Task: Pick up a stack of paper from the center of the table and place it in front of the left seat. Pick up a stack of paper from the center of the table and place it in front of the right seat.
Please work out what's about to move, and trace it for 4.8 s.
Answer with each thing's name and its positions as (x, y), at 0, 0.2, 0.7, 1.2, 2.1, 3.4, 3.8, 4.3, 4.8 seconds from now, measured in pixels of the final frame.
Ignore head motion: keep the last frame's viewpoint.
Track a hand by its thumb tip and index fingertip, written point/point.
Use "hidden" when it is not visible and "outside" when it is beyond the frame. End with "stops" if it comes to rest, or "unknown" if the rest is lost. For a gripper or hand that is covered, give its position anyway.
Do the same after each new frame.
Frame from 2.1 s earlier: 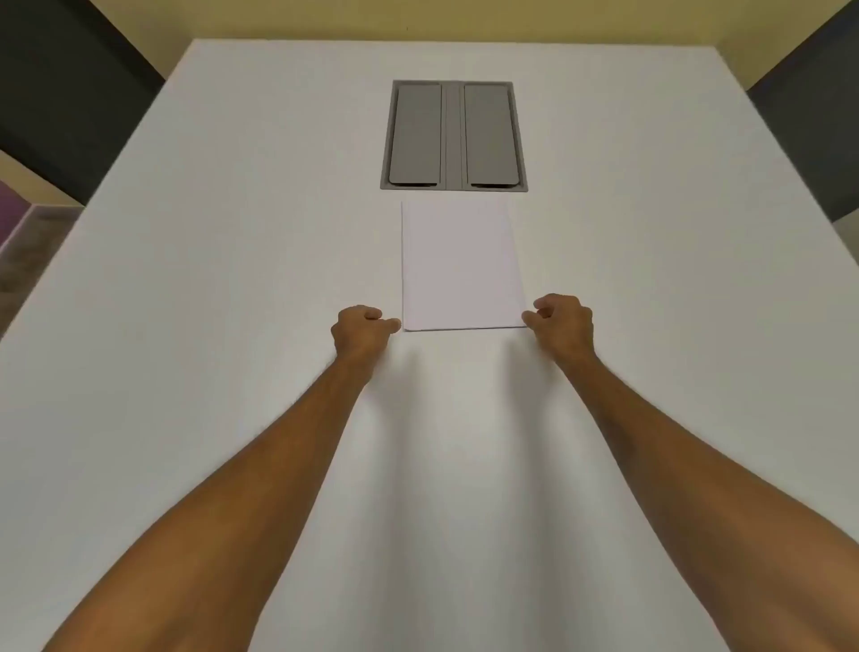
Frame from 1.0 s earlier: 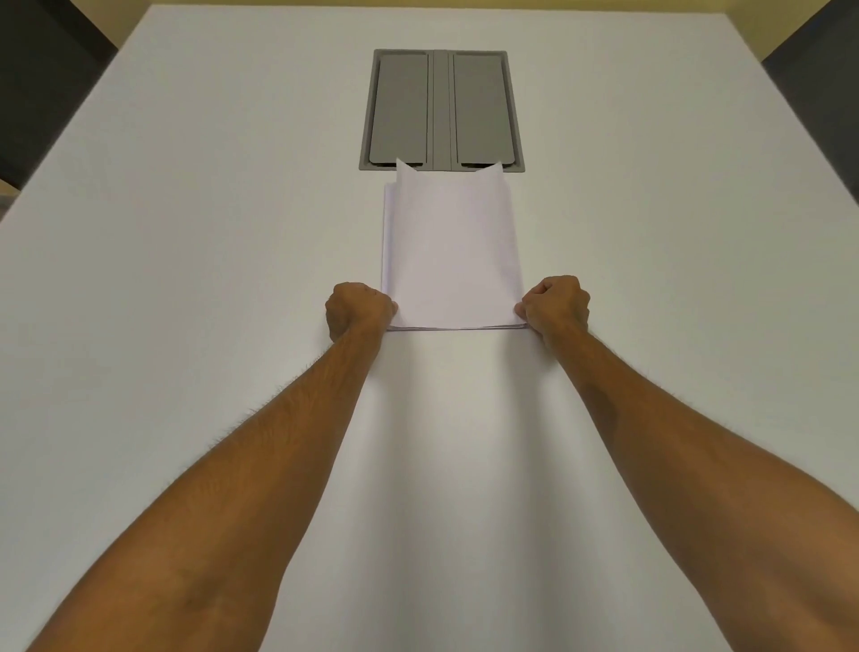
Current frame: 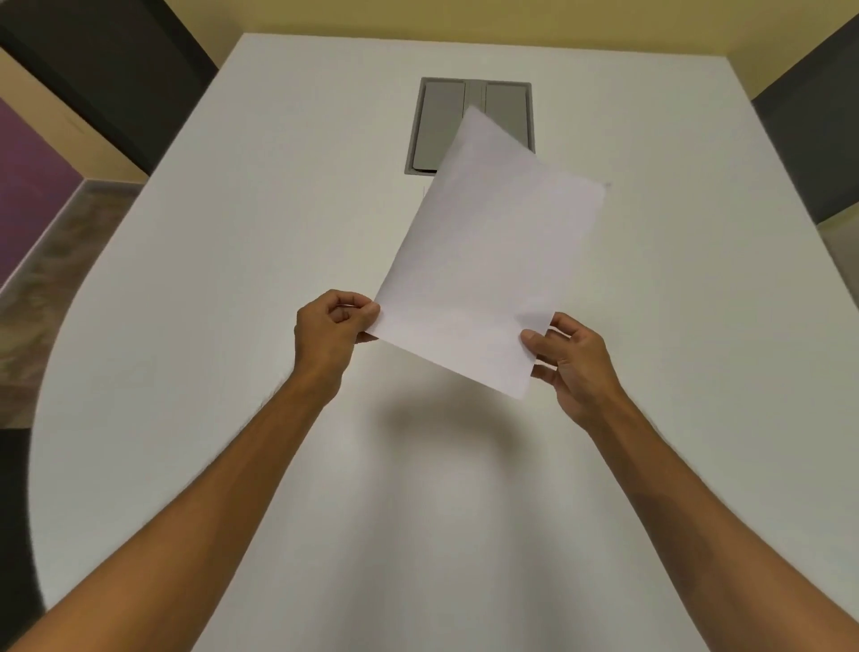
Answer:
white paper sheet: (486, 255) (481, 302) (393, 476) (240, 499) (236, 460) (226, 454) stops
left hand: (375, 306)/(367, 303) (377, 366)/(368, 368) (310, 581)/(303, 565) (111, 607)/(108, 592) (145, 558)/(116, 505) (143, 549)/(118, 502) (258, 491)/(257, 457) (407, 353)/(396, 334) (428, 277)/(414, 279)
right hand: (524, 335)/(523, 317) (508, 393)/(511, 363) (444, 587)/(458, 555) (380, 504)/(387, 484) (304, 458)/(308, 445) (295, 457)/(299, 421) (394, 431)/(400, 406) (537, 346)/(539, 339) (524, 279)/(535, 279)

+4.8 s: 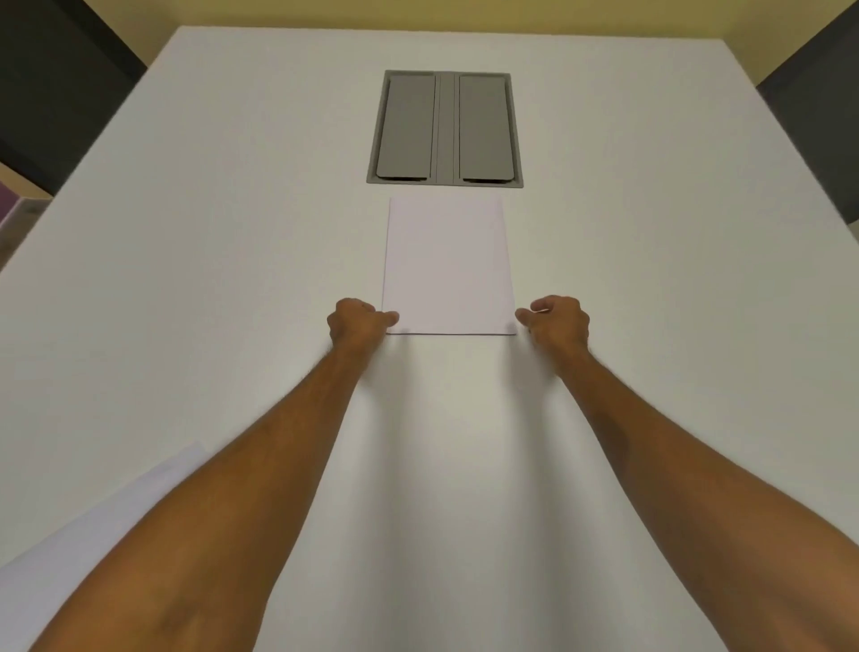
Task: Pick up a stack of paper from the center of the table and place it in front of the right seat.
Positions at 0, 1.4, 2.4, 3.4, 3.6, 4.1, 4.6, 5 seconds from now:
white paper sheet: (448, 262) (481, 265) (650, 569) (787, 639) (767, 630) (734, 609) (730, 609) (719, 594)
left hand: (395, 315)/(378, 318) (405, 350)/(400, 345) outside (694, 644)/(644, 604) outside/(691, 585) outside/(694, 583) stops
right hand: (517, 313)/(530, 310) (571, 343)/(568, 323) outside outside outside outside outside outside

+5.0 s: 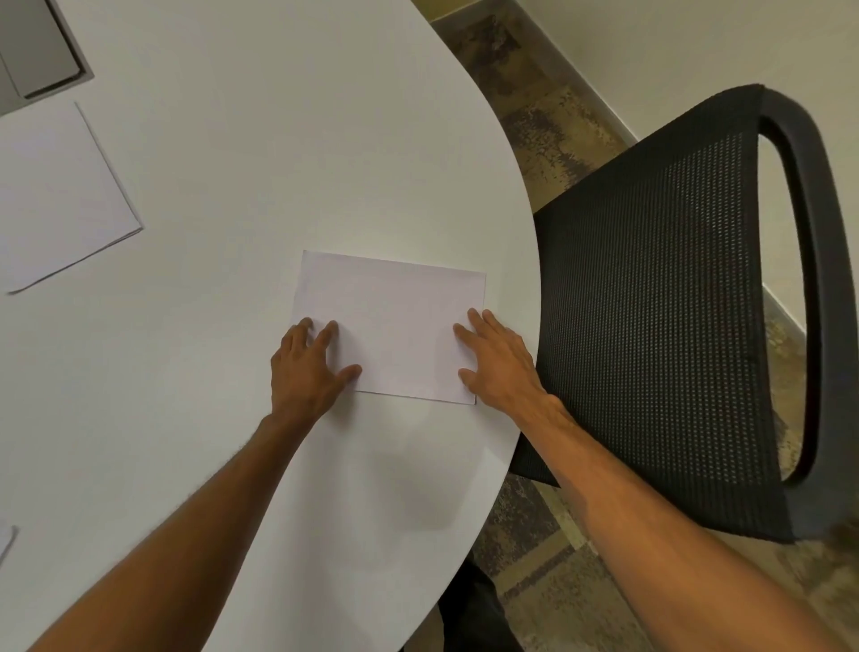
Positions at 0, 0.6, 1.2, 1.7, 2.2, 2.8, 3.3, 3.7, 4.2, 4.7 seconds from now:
left hand: (357, 367)/(329, 325) (351, 376)/(315, 333) (192, 557)/(83, 507) unknown
right hand: (463, 368)/(463, 318) (449, 358)/(461, 310) (314, 454)/(306, 372) outside unknown

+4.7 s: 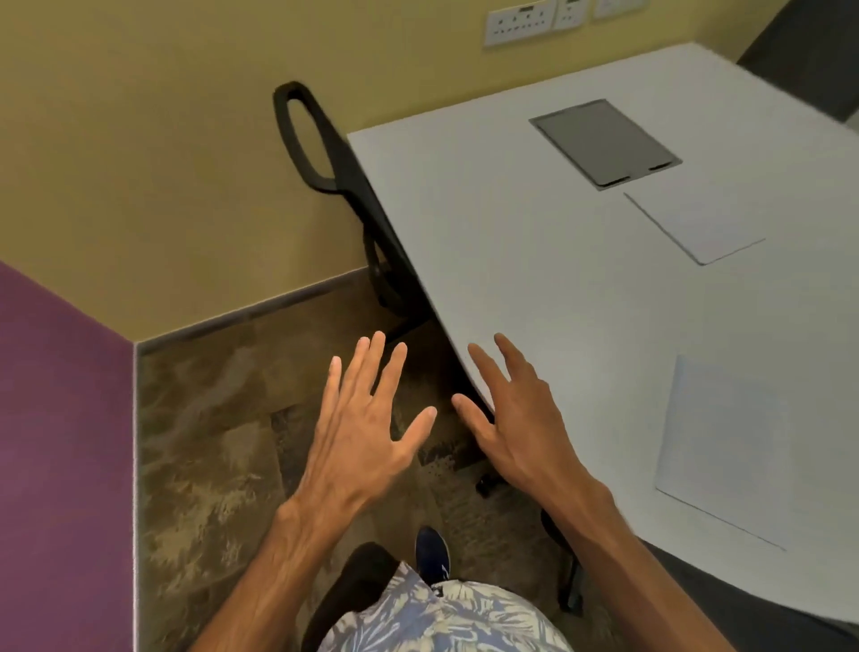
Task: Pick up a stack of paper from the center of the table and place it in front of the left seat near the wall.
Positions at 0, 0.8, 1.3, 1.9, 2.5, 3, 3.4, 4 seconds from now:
left hand: (430, 405)/(399, 337) (475, 220)/(484, 180) (543, 176)/(557, 146) (632, 189)/(629, 173) (634, 190)/(628, 187) (627, 193)/(631, 187) (632, 196)/(631, 189) (635, 191)/(636, 188)
right hand: (454, 393)/(473, 339) (502, 232)/(544, 212) (568, 201)/(608, 191) (676, 236)/(690, 245) (716, 251)/(717, 255) (716, 258)/(716, 257) (713, 250)/(717, 258) (717, 248)/(723, 250)

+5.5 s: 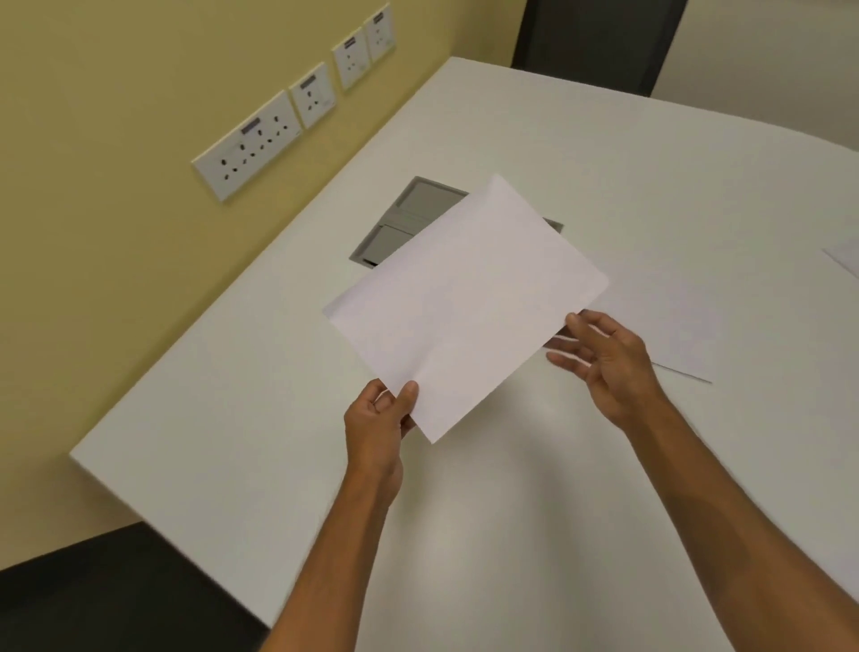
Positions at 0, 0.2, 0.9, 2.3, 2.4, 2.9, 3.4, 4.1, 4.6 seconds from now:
white paper sheet: (466, 304) (403, 315) (321, 414) (333, 447) stops
left hand: (415, 388)/(411, 374) (382, 408)/(374, 386) (265, 488)/(207, 473) (300, 537)/(250, 493) (300, 536)/(251, 493) (301, 534)/(251, 491) (304, 504)/(264, 463) (583, 639)/(562, 507) unknown
right hand: (568, 320)/(568, 317) (486, 346)/(484, 338) (370, 444)/(376, 438) (382, 454)/(392, 415) (382, 453)/(392, 414) (383, 453)/(395, 415) (399, 435)/(415, 399) (670, 627)/(707, 547) unknown

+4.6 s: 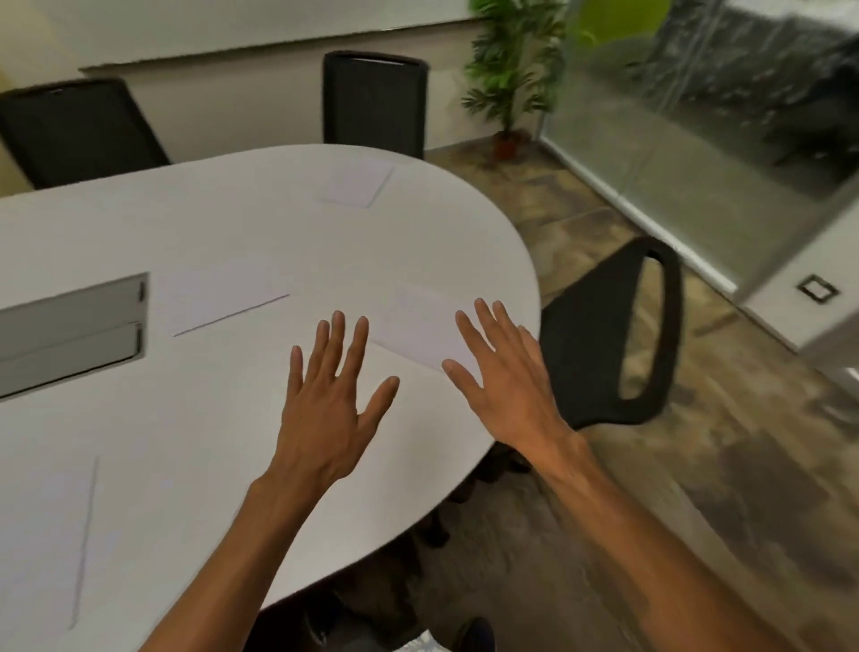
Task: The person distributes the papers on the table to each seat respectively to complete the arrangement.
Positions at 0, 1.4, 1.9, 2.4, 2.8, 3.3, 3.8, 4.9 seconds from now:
left hand: (390, 379)/(358, 317) (748, 193)/(711, 158) (702, 135)/(665, 115) (616, 89)/(586, 73) (554, 51)/(529, 34) (493, 18)/(470, 6) (437, 5)/outside (296, 1)/(275, 3)
right hand: (450, 359)/(464, 309) (791, 193)/(795, 167) (733, 130)/(724, 109) (638, 81)/(630, 66) (573, 44)/(566, 30) (507, 17)/(499, 4) outside outside

